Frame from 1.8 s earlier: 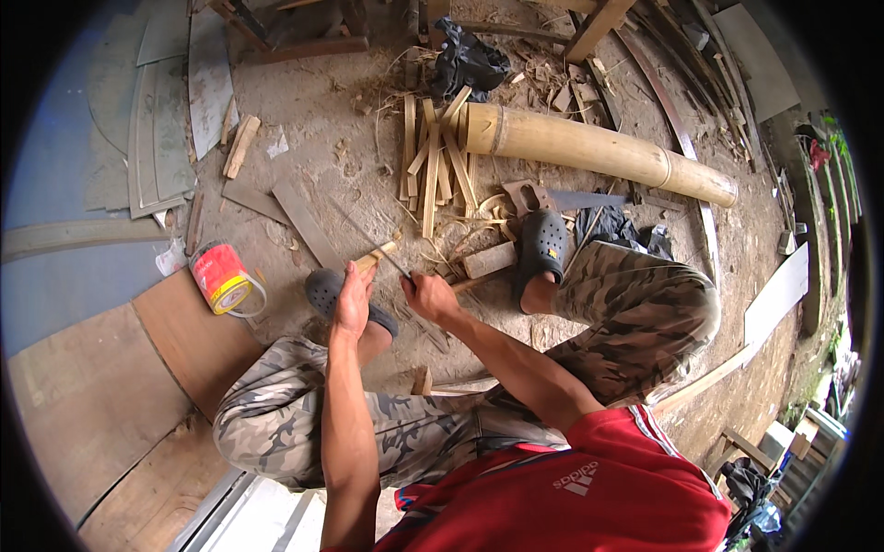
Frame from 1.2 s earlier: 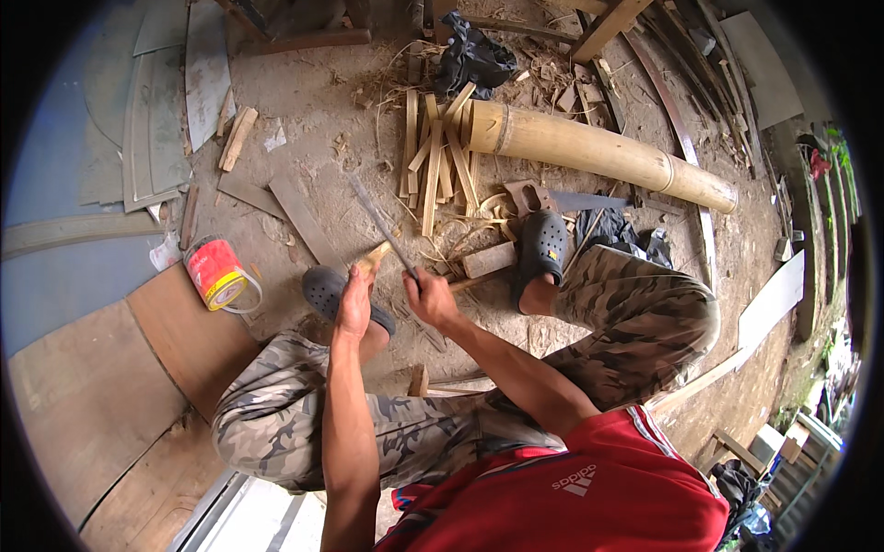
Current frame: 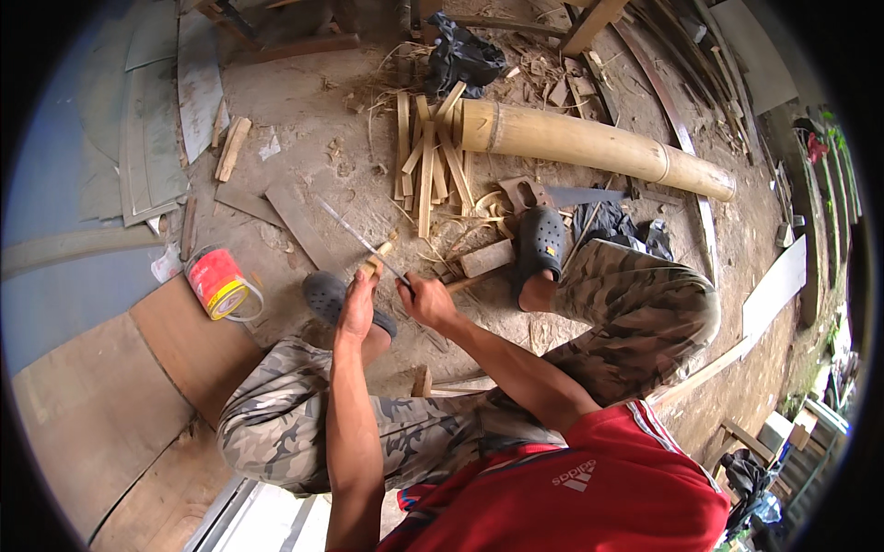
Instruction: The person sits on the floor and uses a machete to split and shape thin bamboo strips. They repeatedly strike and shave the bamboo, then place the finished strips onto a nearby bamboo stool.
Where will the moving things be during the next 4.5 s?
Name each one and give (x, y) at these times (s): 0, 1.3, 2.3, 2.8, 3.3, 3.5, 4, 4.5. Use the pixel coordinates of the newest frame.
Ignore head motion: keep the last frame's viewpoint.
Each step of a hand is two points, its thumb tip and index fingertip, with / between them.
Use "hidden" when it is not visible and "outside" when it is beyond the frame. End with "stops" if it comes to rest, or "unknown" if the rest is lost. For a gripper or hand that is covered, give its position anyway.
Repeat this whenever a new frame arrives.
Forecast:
machete: (376, 253) (388, 250) (374, 264) (385, 258) (367, 270) (389, 263) (359, 268) (357, 272)
left hand: (355, 272)/(376, 262) (350, 266)/(371, 257) (343, 275)/(366, 263) (340, 275)/(370, 263) (340, 272)/(370, 263) (338, 270)/(370, 261) (328, 264)/(364, 257) (329, 263)/(362, 257)

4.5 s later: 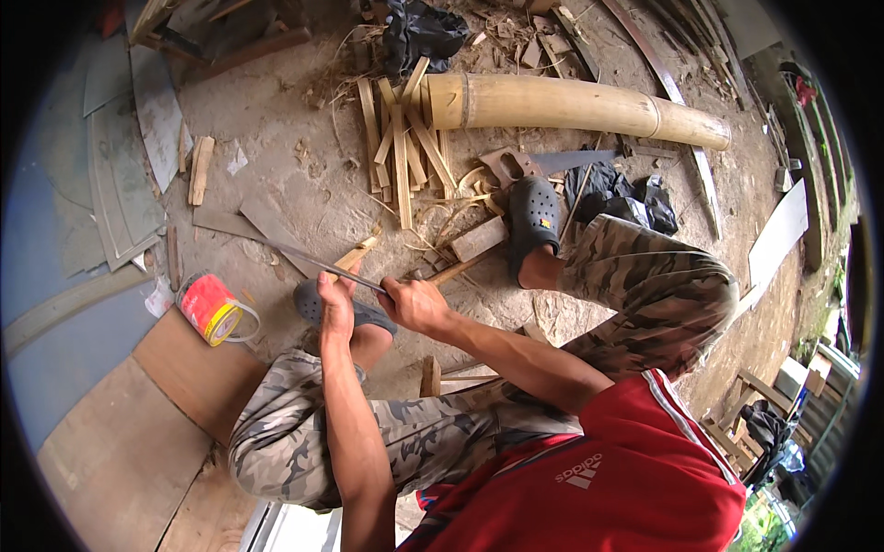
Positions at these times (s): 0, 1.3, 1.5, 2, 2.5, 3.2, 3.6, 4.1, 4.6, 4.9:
machete: (345, 273) (408, 257) (381, 268) (372, 264) (351, 283) (391, 254) (399, 265) (400, 255) (369, 270) (375, 266)
left hand: (313, 271)/(349, 256) (317, 270)/(349, 253) (323, 268)/(350, 253) (314, 281)/(350, 260) (311, 287)/(347, 263) (307, 282)/(347, 260) (303, 285)/(345, 259) (314, 282)/(352, 258) (325, 288)/(354, 263) (325, 292)/(352, 267)
right hand: (390, 291)/(399, 291) (423, 285)/(428, 294) (412, 289)/(418, 292) (398, 287)/(408, 288) (400, 290)/(408, 290) (416, 281)/(420, 282) (414, 296)/(418, 295) (419, 287)/(427, 290) (396, 286)/(404, 288) (401, 284)/(410, 287)

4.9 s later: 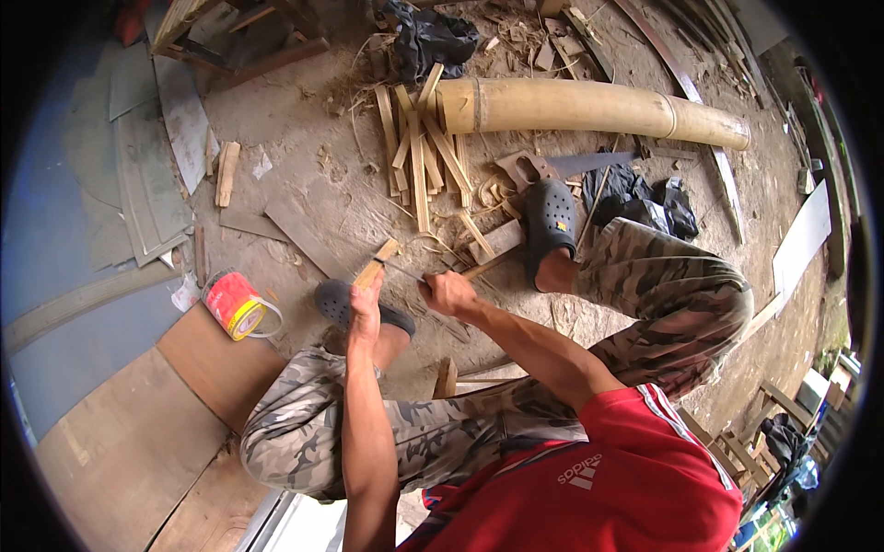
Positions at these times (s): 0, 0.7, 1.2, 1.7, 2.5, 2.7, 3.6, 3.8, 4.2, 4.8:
machete: (395, 268) (425, 260) (446, 124) outside outside outside (366, 314) (349, 301) (358, 289) (394, 240)
thin bamboo strip: (374, 265) (369, 262) (323, 192) (417, 170) (399, 192) (379, 200) (344, 223) (332, 215) (353, 220) (389, 226)
left hand: (344, 290)/(373, 268) (335, 272)/(359, 259) (283, 271)/(291, 248) (348, 294)/(347, 251) (399, 311)/(385, 273) (379, 328)/(417, 294) (395, 335)/(391, 311) (391, 323)/(387, 296) (403, 323)/(369, 272) (427, 333)/(398, 285)
right hand: (420, 286)/(430, 289) (455, 287)/(456, 289) (462, 167)/(488, 173) (509, 62)/(518, 65) (437, 31)/(436, 46) (478, 5)/(476, 25) (426, 275)/(420, 251) (423, 273)/(415, 254) (418, 241)/(424, 237) (462, 202)/(465, 202)

